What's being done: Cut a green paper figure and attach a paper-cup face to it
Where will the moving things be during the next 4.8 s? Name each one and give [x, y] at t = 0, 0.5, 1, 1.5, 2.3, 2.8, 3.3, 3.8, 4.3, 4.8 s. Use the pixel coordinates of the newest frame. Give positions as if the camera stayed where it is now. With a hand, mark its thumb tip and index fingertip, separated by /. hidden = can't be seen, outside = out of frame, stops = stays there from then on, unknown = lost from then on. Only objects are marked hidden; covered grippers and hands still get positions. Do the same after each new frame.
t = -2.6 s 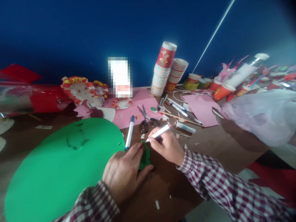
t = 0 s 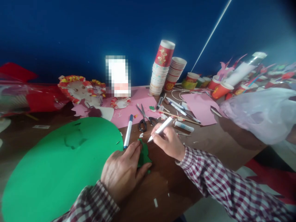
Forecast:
left hand: [148, 162]/[141, 144] [147, 162]/[144, 151] [147, 162]/[144, 151] [147, 162]/[144, 150] [147, 162]/[144, 150] [147, 162]/[143, 150] [147, 161]/[143, 150] [147, 162]/[143, 150] [147, 163]/[142, 152] [145, 162]/[142, 147]
right hand: [154, 135]/[154, 138] [150, 138]/[150, 140] [150, 138]/[149, 141] [150, 138]/[150, 140] [150, 140]/[150, 142] [150, 141]/[151, 143] [151, 141]/[151, 143] [150, 141]/[151, 144] [152, 135]/[152, 138] [155, 133]/[154, 137]

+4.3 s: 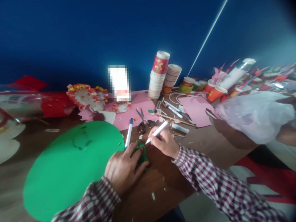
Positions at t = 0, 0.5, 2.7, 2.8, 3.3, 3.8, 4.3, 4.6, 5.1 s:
white marker pen: [157, 132] [159, 130] [165, 131] [165, 132] [165, 132] [163, 134] [161, 142] [160, 143] [157, 143]
right hand: [150, 137]/[150, 139] [152, 134]/[152, 138] [156, 132]/[157, 137] [156, 132]/[157, 137] [157, 134]/[157, 139] [156, 135]/[154, 135] [153, 145]/[152, 144] [152, 147]/[152, 148] [150, 146]/[149, 147]

